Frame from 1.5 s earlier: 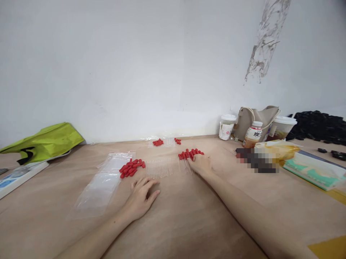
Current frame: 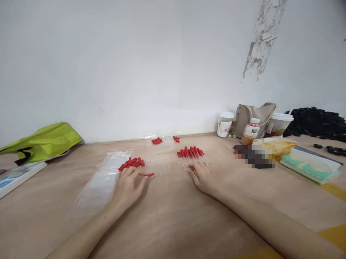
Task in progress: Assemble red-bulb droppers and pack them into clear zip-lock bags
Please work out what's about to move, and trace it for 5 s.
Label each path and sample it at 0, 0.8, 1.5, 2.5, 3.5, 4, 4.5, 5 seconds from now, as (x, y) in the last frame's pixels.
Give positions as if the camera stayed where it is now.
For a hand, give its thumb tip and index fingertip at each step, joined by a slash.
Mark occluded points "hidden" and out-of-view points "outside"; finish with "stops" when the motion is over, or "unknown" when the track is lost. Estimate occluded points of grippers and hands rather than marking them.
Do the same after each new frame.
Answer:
red rubber bulb: (150, 175) (161, 185) (166, 192) (167, 186) (175, 154) stops
clear glass dropper tube: (189, 169) (176, 184) (175, 190) (177, 188) (177, 162) stops
red rubber bulb: hidden hidden hidden hidden hidden (129, 170) (153, 179) (165, 189)
clear glass dropper tube: hidden hidden hidden hidden hidden (169, 166) (178, 160) (178, 182)
left hand: (145, 177)/(144, 176) (161, 185)/(163, 186) (167, 191)/(169, 196) (163, 192)/(166, 184) (135, 171)/(133, 168) (134, 169)/(132, 170) (153, 180)/(155, 180) (168, 189)/(170, 191)
right hand: (191, 170)/(188, 168) (184, 185)/(179, 186) (183, 187)/(178, 190) (184, 189)/(186, 192) (177, 159)/(180, 162) (171, 163)/(172, 162) (180, 163)/(180, 167) (186, 185)/(184, 186)

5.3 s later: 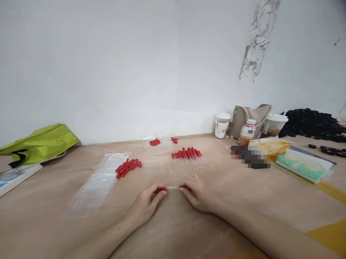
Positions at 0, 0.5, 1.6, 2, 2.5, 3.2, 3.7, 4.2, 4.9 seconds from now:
red rubber bulb: (162, 189) (166, 197) (178, 155) (177, 155) (174, 156) hidden hidden hidden hidden
clear glass dropper tube: (174, 188) (175, 194) (185, 164) (180, 161) (176, 163) hidden hidden hidden hidden
pile of red rubber bulbs: (128, 168) (128, 168) (128, 168) (128, 168) (128, 168) (128, 168) (133, 165) (141, 165) (141, 168)
clear glass dropper tube: hidden hidden hidden hidden hidden (171, 166) (189, 168) stops
left hand: (165, 191)/(167, 193) (167, 198)/(170, 202) (157, 188)/(159, 184) (158, 189)/(160, 188) (157, 190)/(160, 188) (151, 182)/(151, 181) (130, 159)/(131, 158) (146, 163)/(145, 161) (169, 181)/(174, 175)
right hand: (183, 189)/(180, 191) (183, 191)/(180, 194) (187, 166)/(187, 172) (178, 158)/(179, 164) (175, 161)/(178, 165) (174, 166)/(175, 169) (195, 170)/(195, 173) stops

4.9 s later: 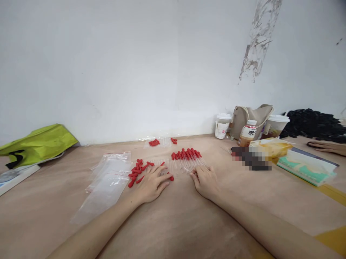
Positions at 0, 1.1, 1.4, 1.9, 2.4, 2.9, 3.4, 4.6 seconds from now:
red rubber bulb: hidden (153, 183) (155, 183) (156, 189) (158, 193) (157, 197) (173, 164) hidden
clear glass dropper tube: (189, 170) (169, 182) (168, 183) (168, 188) (168, 191) (169, 195) (181, 169) hidden
left hand: (168, 183)/(173, 177) (153, 186)/(148, 188) (154, 186)/(151, 185) (159, 189)/(163, 189) (161, 194)/(163, 194) (162, 197)/(163, 198) (154, 187)/(158, 179) (150, 185)/(158, 180)
right hand: (193, 174)/(194, 175) (178, 184)/(174, 185) (178, 186)/(175, 188) (177, 186)/(173, 188) (179, 188)/(177, 192) (175, 192)/(177, 200) (185, 171)/(187, 177) (174, 167)/(176, 169)

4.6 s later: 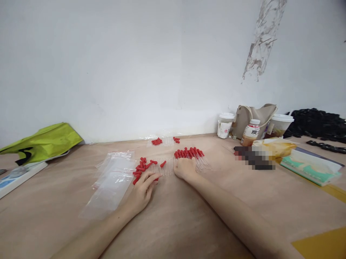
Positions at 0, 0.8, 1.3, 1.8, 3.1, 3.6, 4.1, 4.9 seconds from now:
red rubber bulb: (156, 179) (162, 183) (163, 185) (165, 193) (184, 153) hidden hidden hidden
clear glass dropper tube: (175, 168) (176, 179) (172, 185) (173, 191) (187, 160) hidden hidden hidden
red rubber bulb: (163, 164) (163, 164) (163, 164) (163, 164) (163, 164) (163, 164) (164, 163) (160, 186)
clear glass dropper tube: hidden hidden hidden hidden hidden hidden (171, 167) (176, 178)
left hand: (155, 182)/(163, 177) (165, 186)/(167, 187) (165, 186)/(166, 192) (168, 194)/(169, 198) (149, 181)/(151, 177) (163, 167)/(159, 165) (165, 164)/(162, 165) (164, 186)/(163, 189)
right hand: (177, 165)/(179, 167) (185, 181)/(178, 180) (180, 188)/(176, 188) (181, 189)/(177, 191) (187, 156)/(189, 160) (175, 161)/(177, 163) (172, 162)/(176, 160) (182, 181)/(178, 181)

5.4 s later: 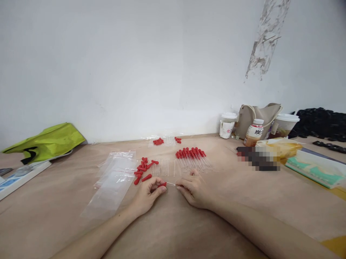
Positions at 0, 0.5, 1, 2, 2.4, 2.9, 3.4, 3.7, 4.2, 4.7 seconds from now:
red rubber bulb: (162, 185) (163, 191) (163, 197) (193, 154) (194, 153) hidden hidden hidden hidden hidden
clear glass dropper tube: (173, 185) (174, 189) (173, 194) (197, 164) (198, 161) hidden hidden hidden hidden hidden
red rubber bulb: (146, 178) (146, 178) (146, 178) (146, 178) (148, 175) (149, 176) (149, 176) (155, 177) (167, 188) (167, 192)
clear glass dropper tube: hidden hidden hidden hidden hidden hidden hidden (184, 171) (180, 184) (177, 190)
left hand: (166, 187)/(165, 189) (167, 192)/(169, 196) (168, 197)/(168, 200) (150, 182)/(151, 181) (148, 181)/(150, 180) (148, 178)/(150, 175) (147, 177)/(152, 175) (157, 181)/(160, 174) (169, 190)/(168, 183) (171, 193)/(171, 194)
right hand: (180, 187)/(175, 188) (182, 187)/(178, 189) (179, 193)/(179, 198) (196, 159)/(197, 165) (193, 155)/(194, 159) (181, 164)/(182, 165) unknown

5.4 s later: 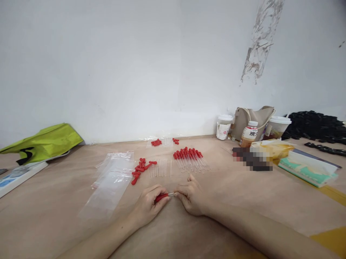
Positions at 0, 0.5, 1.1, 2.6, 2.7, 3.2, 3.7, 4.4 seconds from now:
red rubber bulb: (162, 197) (164, 197) (177, 151) hidden hidden hidden hidden hidden
clear glass dropper tube: (172, 194) (171, 195) (181, 159) hidden hidden hidden hidden hidden
red rubber bulb: hidden hidden hidden (140, 179) (140, 179) (164, 186) (167, 187) (169, 194)
clear glass dropper tube: hidden hidden hidden (169, 168) (169, 168) (183, 174) (177, 185) (177, 193)
left hand: (168, 196)/(167, 200) (167, 200)/(169, 197) (156, 184)/(159, 181) (139, 181)/(141, 178) (138, 180)/(140, 178) (166, 188)/(169, 187) (170, 191)/(172, 192) (171, 194)/(173, 199)
right hand: (178, 193)/(178, 199) (177, 194)/(176, 199) (182, 157)/(184, 163) (170, 168)/(170, 164) (170, 168)/(170, 166) (191, 177)/(184, 173) (186, 187)/(182, 188) (185, 191)/(184, 195)

